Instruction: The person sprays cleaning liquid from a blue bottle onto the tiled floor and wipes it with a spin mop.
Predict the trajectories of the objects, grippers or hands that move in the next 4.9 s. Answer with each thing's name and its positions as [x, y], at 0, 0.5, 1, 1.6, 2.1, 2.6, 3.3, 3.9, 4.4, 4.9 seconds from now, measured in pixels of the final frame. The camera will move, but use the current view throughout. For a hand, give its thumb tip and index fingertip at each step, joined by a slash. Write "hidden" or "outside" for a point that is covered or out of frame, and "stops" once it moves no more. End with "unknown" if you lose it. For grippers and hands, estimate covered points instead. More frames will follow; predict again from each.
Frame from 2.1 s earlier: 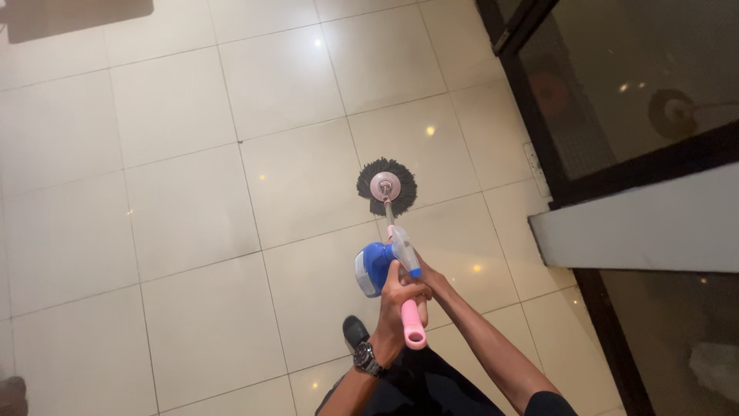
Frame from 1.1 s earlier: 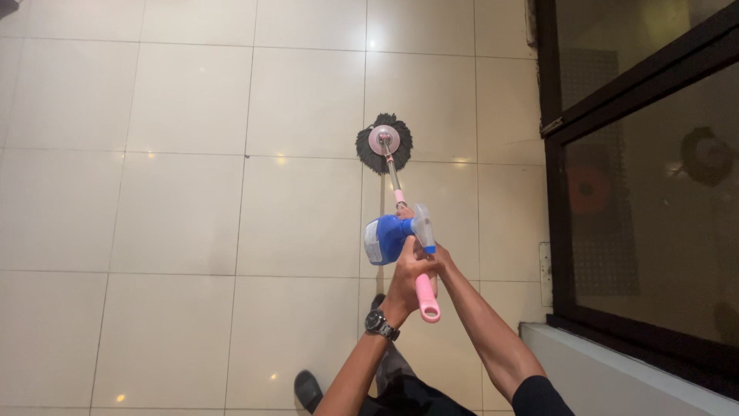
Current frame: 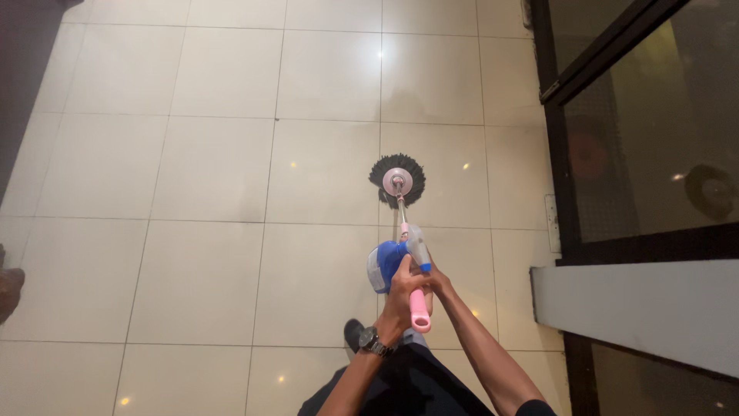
spin mop with pink handle: [397, 184] [401, 195] [393, 153] [379, 128] [384, 142] [370, 161] [366, 167] [374, 170] [371, 172] [368, 177]
blue spray bottle: [391, 260] [395, 279] [396, 260] [365, 194] [349, 192] [287, 229] [325, 235] [333, 226] [333, 224] [330, 210]
left hand: [428, 294]/[436, 283] [433, 314]/[445, 304] [429, 295]/[436, 292] [398, 223]/[405, 212] [358, 225]/[366, 211] [301, 219]/[302, 216] [334, 207]/[337, 203] [345, 211]/[342, 181] [348, 178]/[343, 173] [341, 221]/[332, 183]
right hand: [403, 253]/[402, 236] [404, 262]/[405, 252] [405, 246]/[406, 248] [385, 200]/[384, 192] [373, 203]/[379, 209] [364, 205]/[367, 206] [344, 209]/[345, 198] [348, 200]/[352, 197] [340, 209]/[347, 203] [336, 203]/[345, 204]

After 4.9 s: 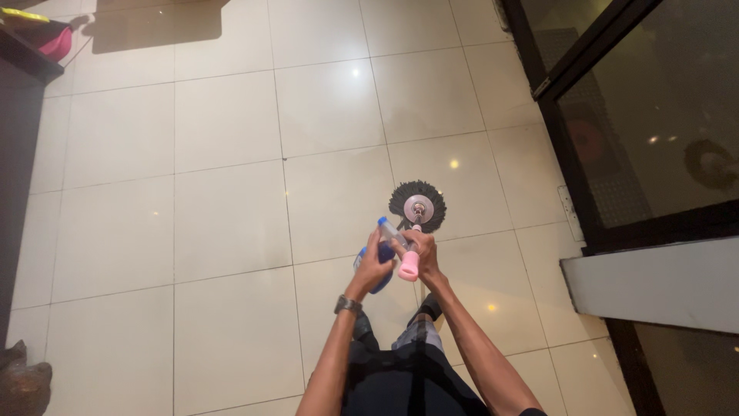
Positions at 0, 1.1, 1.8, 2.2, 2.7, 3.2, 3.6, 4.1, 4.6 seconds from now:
spin mop with pink handle: [418, 210] [420, 212] [417, 217] [419, 220] [417, 215] [422, 211] [424, 204] [443, 204] [433, 206]
blue spray bottle: [382, 250] [361, 310] [330, 322] [329, 334] [347, 319] [328, 320] [349, 304] [382, 266] [396, 205]
left hand: [396, 258]/[379, 220] [361, 275]/[366, 280] [325, 287]/[330, 289] [324, 294]/[330, 300] [353, 290]/[359, 296] [325, 284]/[331, 289] [353, 267]/[358, 274] [393, 238]/[373, 222] [419, 227]/[406, 187]
right hand: [391, 242]/[398, 241] [420, 232]/[429, 247] [417, 236]/[428, 249] [415, 234]/[426, 247] [416, 232]/[427, 244] [417, 224]/[428, 236] [424, 210]/[433, 223] [424, 202]/[432, 211] [427, 210]/[432, 215]

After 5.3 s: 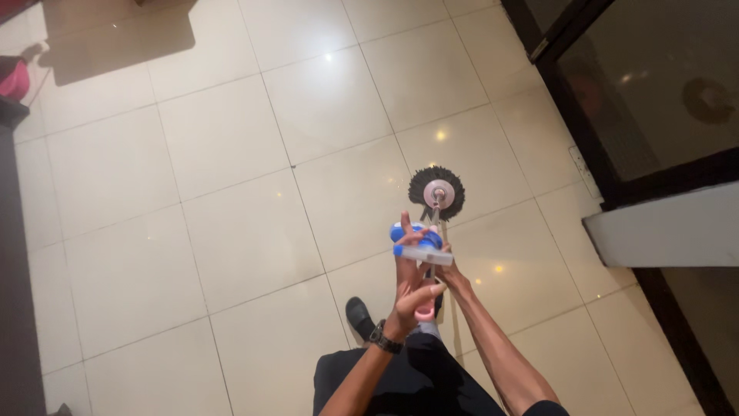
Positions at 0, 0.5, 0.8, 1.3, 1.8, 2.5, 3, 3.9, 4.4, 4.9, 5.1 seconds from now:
spin mop with pink handle: [439, 195] [419, 200] [435, 223] [457, 276] [464, 293] [445, 288] [412, 218] [405, 175] [435, 235] [456, 302] [458, 302]
blue spray bottle: [416, 240] [383, 269] [425, 315] [487, 398] [495, 408] [477, 405] [446, 313] [434, 272] [491, 345] outside outside
left hand: [432, 293]/[418, 237] [403, 319]/[410, 289] [454, 379]/[456, 347] outside outside outside [500, 373]/[494, 354] [486, 296]/[468, 264] [552, 381]/[520, 338] outside outside/[522, 408]
right hand: [414, 248]/[415, 234] [391, 273]/[395, 255] [414, 308]/[417, 293] [451, 343]/[449, 330] [454, 354]/[452, 344] [447, 352]/[445, 347] [429, 295]/[428, 289] [426, 250]/[431, 249] [440, 282]/[439, 282] [472, 364]/[466, 351] [471, 358]/[471, 349]

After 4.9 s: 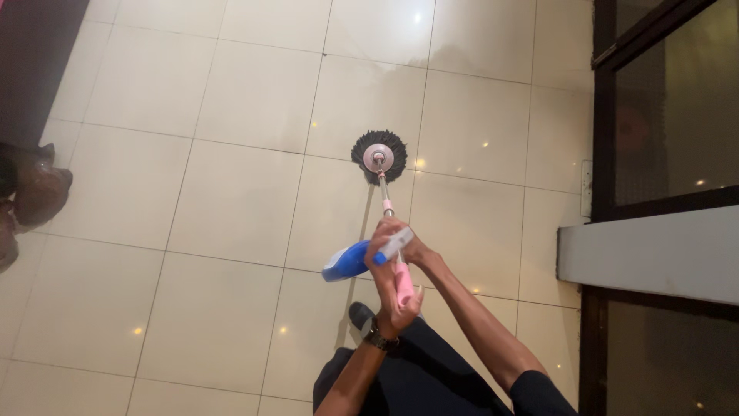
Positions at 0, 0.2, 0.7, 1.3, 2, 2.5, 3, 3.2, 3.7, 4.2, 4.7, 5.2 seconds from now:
spin mop with pink handle: [379, 159] [382, 161] [380, 144] [366, 59] [363, 65] [351, 136] [321, 178] [322, 177] [318, 113] [312, 34] [310, 30] [311, 100]
blue spray bottle: [356, 259] [361, 254] [372, 212] [349, 110] [345, 123] [328, 221] [310, 262] [308, 261] [303, 182] [298, 76] [299, 87] [288, 165]
left hand: [419, 287]/[386, 236] [421, 282]/[381, 230] [425, 267]/[415, 207] [392, 163]/[380, 106] [383, 171]/[376, 131] [368, 278]/[362, 233] [355, 324]/[350, 280] [353, 322]/[350, 280] [344, 239]/[343, 199] [334, 131]/[333, 91] [336, 134]/[337, 100] [328, 217]/[329, 181]
right hand: [380, 247]/[381, 237] [381, 242]/[385, 236] [392, 214]/[394, 219] [373, 154]/[380, 154] [369, 159]/[371, 153] [356, 226]/[359, 221] [342, 262]/[348, 257] [341, 254]/[348, 253] [337, 197]/[346, 197] [329, 125]/[335, 122] [333, 127]/[334, 121] [331, 186]/[332, 176]

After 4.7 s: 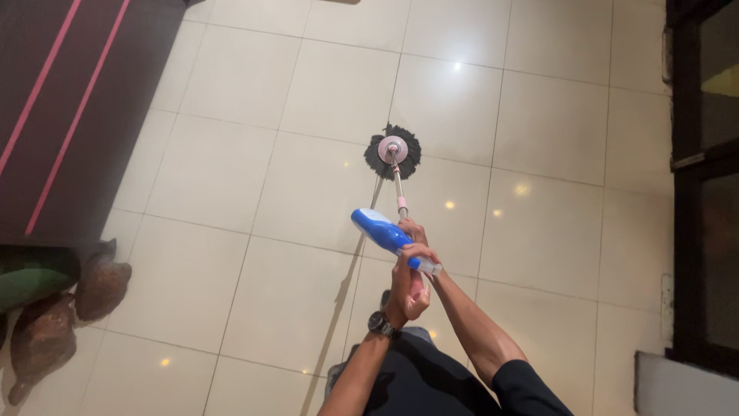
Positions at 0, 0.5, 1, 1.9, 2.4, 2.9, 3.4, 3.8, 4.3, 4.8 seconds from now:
spin mop with pink handle: [393, 153] [390, 232] [362, 334] [375, 330] [376, 277] [379, 221] [383, 223] [378, 217] [383, 218] [367, 219]
blue spray bottle: [386, 233] [371, 330] outside outside [336, 327] [349, 246] [352, 214] [329, 233] [294, 251] [287, 259]
left hand: [421, 289]/[426, 253] [411, 397]/[414, 354] outside outside/[357, 408] [406, 330]/[399, 336] [405, 259]/[400, 233] [357, 196]/[334, 178] [319, 187]/[325, 203] [298, 208]/[300, 223] [299, 219]/[297, 233]
right hand: [398, 233]/[400, 227] [392, 298]/[394, 288] [368, 383]/[371, 382] [394, 363]/[394, 357] [394, 293]/[393, 287] [380, 232]/[378, 228] [385, 176]/[390, 185] [398, 178]/[401, 192] [412, 202]/[415, 218] [406, 220]/[407, 237]

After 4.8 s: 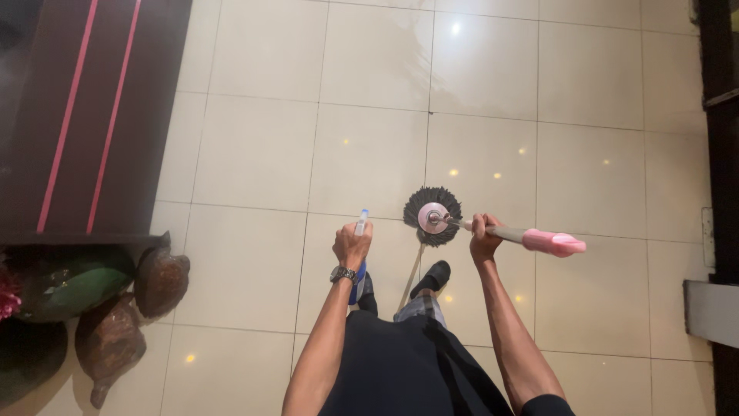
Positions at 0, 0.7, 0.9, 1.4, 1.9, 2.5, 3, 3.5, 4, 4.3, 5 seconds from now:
spin mop with pink handle: [435, 218] [440, 220] [440, 220] [444, 225] [448, 245] [441, 286] [421, 308] [395, 333] [393, 307] [394, 309] [412, 375]
blue spray bottle: [359, 265] [355, 283] [341, 290] [367, 273] [405, 261] [418, 352] outside outside [406, 396] [413, 401] outside
left hand: [366, 223]/[365, 237] [364, 247]/[362, 259] [349, 248]/[345, 256] [380, 251]/[375, 261] [429, 257]/[405, 228] [454, 389]/[469, 381] outside outside outside outside outside
right hand: [478, 217]/[480, 234] [464, 216]/[466, 231] [463, 215]/[467, 230] [466, 222]/[471, 237] [465, 250]/[469, 261] [430, 343]/[439, 331] [399, 402]/[411, 372] outside/[400, 364] [419, 411]/[394, 336] [423, 392]/[403, 325] outside/[408, 400]

